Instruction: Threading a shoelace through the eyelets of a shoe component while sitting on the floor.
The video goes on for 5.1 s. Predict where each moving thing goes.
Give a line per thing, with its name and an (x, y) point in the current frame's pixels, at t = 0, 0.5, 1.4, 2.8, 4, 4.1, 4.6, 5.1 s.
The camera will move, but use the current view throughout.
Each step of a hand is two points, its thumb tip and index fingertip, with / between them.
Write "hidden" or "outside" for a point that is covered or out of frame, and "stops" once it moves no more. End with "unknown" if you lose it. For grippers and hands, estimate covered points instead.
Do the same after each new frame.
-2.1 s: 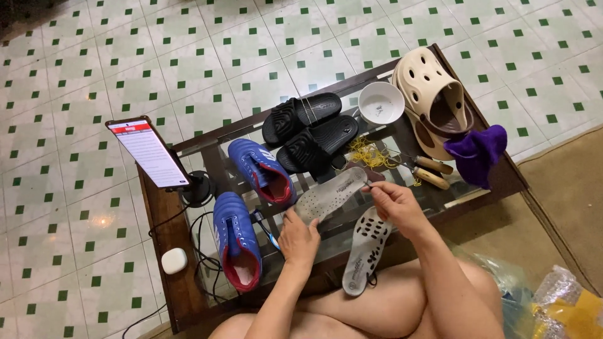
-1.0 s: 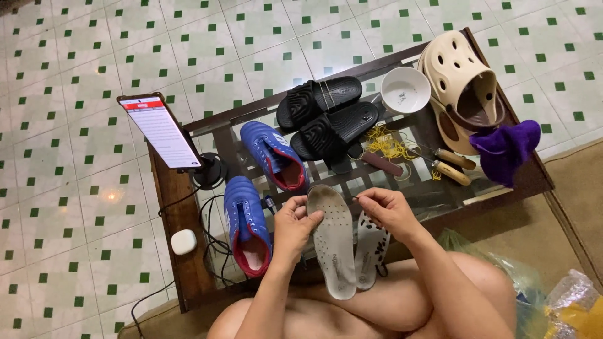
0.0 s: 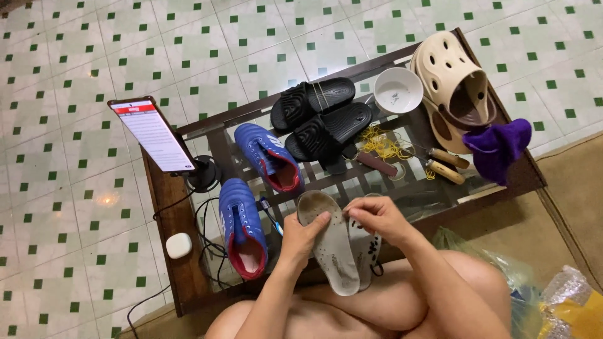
gray perforated insole: (332, 243) (330, 247) (308, 236) (321, 245) (311, 227) (311, 230) (304, 225) (303, 225)
gray insole with black lacing: (366, 245) (366, 245) (366, 245) (348, 237) (328, 203) (329, 205) (323, 195) (321, 193)
black shoelace: (345, 212) (344, 211) (386, 171) (391, 195) (358, 218) (358, 218) (373, 212) (440, 229)
left hand: (328, 213)/(324, 215) (332, 214)/(326, 220) (307, 201)/(299, 206) (315, 208)/(318, 204) (294, 198)/(289, 192) (295, 198)/(289, 193) (291, 192)/(280, 192) (285, 194)/(280, 191)
right hand: (354, 212)/(349, 216) (350, 210)/(344, 216) (394, 174)/(390, 172) (438, 160)/(432, 158) (369, 248)/(368, 248) (366, 245)/(371, 249) (405, 211)/(412, 221) outside/(593, 276)

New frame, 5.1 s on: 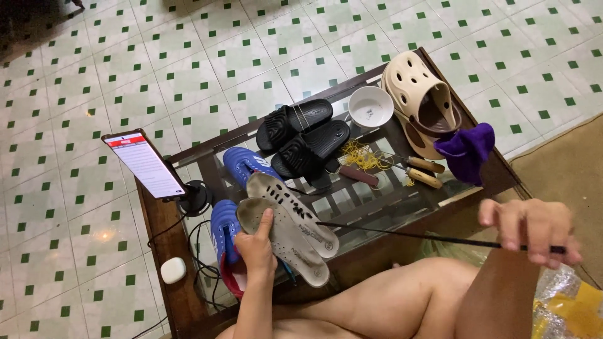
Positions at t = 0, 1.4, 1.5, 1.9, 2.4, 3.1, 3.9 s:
gray perforated insole: (286, 243) (309, 259) (309, 257) (309, 259) (309, 262) stops
gray insole with black lacing: (296, 212) (312, 216) stops
black shoelace: (415, 236) (338, 221) (338, 223) (335, 221) (323, 227) (322, 223) (320, 230)
left hand: (267, 213)/(262, 210) (309, 224)/(303, 224) (311, 224)/(305, 225) (310, 225)/(307, 227) (310, 226)/(306, 229) (310, 228)/(306, 228) (314, 231)/(309, 233)
right hand: (575, 260)/(554, 271) (343, 214)/(334, 186) (341, 215)/(333, 196) (340, 216)/(331, 216) (330, 228)/(326, 226) (327, 223)/(324, 224) (323, 232)/(319, 232)

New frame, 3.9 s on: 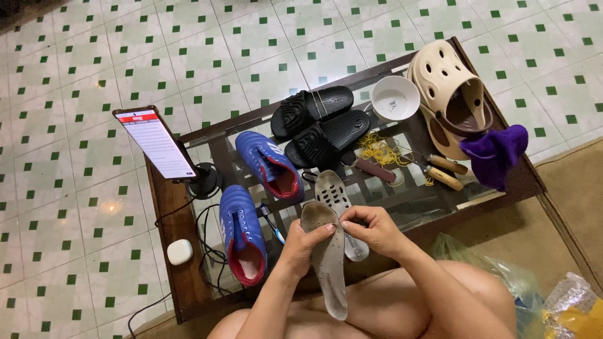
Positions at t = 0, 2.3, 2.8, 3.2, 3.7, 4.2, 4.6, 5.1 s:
gray perforated insole: (328, 259) (345, 259) (365, 264) stops
black shoelace: (340, 223) hidden hidden hidden (396, 238) (364, 215) (356, 212) (356, 212)
left hand: (335, 224)/(329, 226) (346, 223)/(340, 224) (358, 226)/(352, 230) (362, 230)/(350, 230) (357, 232)/(354, 233) (354, 233)/(353, 229) (353, 232)/(356, 229) (331, 220)/(350, 221)

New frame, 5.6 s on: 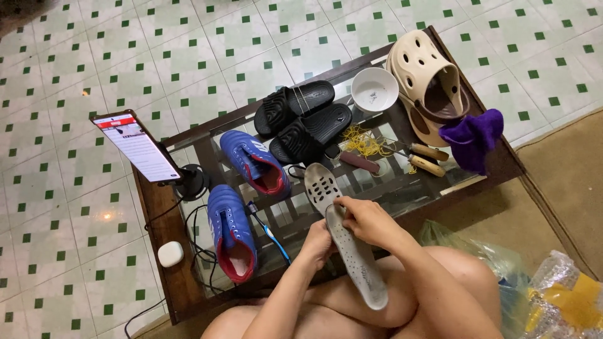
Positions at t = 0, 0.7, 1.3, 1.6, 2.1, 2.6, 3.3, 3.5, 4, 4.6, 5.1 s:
black shoelace: (337, 206) (334, 215) (322, 229) (296, 224) (314, 227) (329, 224) (314, 231) (296, 241) (292, 226) (332, 220) (334, 218)
left hand: (343, 227)/(345, 223) (345, 226)/(345, 224) (309, 234)/(311, 233) (256, 233)/(257, 232) (283, 236)/(289, 219) (329, 226)/(329, 226) (287, 245)/(290, 239) (238, 274)/(247, 266) (246, 239)/(247, 242) (335, 223)/(337, 222) (337, 222)/(343, 220)
right hand: (347, 223)/(336, 202) (339, 221)/(337, 214) (343, 214)/(343, 214) (347, 211)/(344, 212) (344, 209)/(347, 212) (343, 210)/(344, 213) (351, 205)/(352, 206) (354, 206)/(355, 206) (349, 206)/(349, 208) (346, 209)/(346, 211) (346, 215)/(342, 210)

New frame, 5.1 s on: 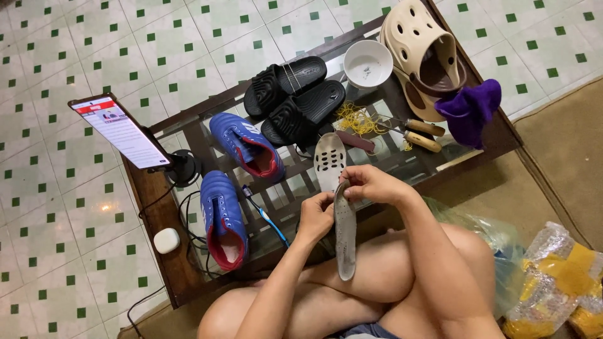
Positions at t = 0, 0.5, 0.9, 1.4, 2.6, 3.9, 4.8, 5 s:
black shoelace: (333, 199) (331, 198) (327, 199) (333, 196) (414, 198) (321, 198) (323, 202) (322, 205)
left hand: (336, 202)/(341, 201) (335, 201)/(339, 202) (336, 199)/(337, 205) (337, 202)/(331, 200) (322, 200)/(322, 201) (321, 208)/(323, 204) stops
right hand: (344, 195)/(341, 190) (342, 201)/(341, 187) (342, 204)/(343, 201) (342, 204)/(349, 205) (533, 196)/(535, 193) (328, 203)/(326, 201) (334, 208)/(328, 200) (321, 210)/(318, 190)

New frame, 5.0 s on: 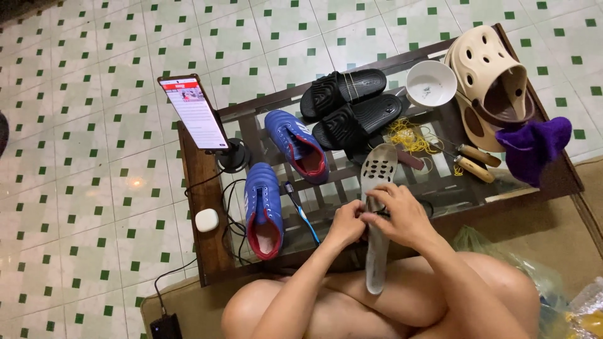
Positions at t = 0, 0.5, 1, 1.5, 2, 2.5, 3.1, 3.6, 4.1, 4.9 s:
gray perforated insole: (377, 245) (374, 244) (383, 246) (392, 242) (386, 240) (393, 244) (388, 244) (380, 240) stops
black shoelace: (365, 212) (368, 216) (350, 206) (331, 203) (332, 189) (328, 194) (338, 206) (343, 202) (350, 208) (371, 207)
left hand: (364, 212)/(366, 215) (365, 216)/(369, 217) (316, 198)/(316, 200) (253, 196)/(254, 197) (247, 188)/(250, 188) (246, 186)/(251, 181) (269, 190)/(272, 189) (297, 191)/(299, 192) (317, 191)/(319, 194) (365, 210)/(367, 208)
right hand: (368, 216)/(368, 195) (383, 218)/(376, 215) (391, 218)/(384, 218) (401, 217)/(394, 215) (400, 207)/(395, 203) (398, 210)/(393, 209) (394, 213)/(389, 210) (393, 211)/(386, 207) (392, 214)/(386, 211) (388, 208)/(380, 201)

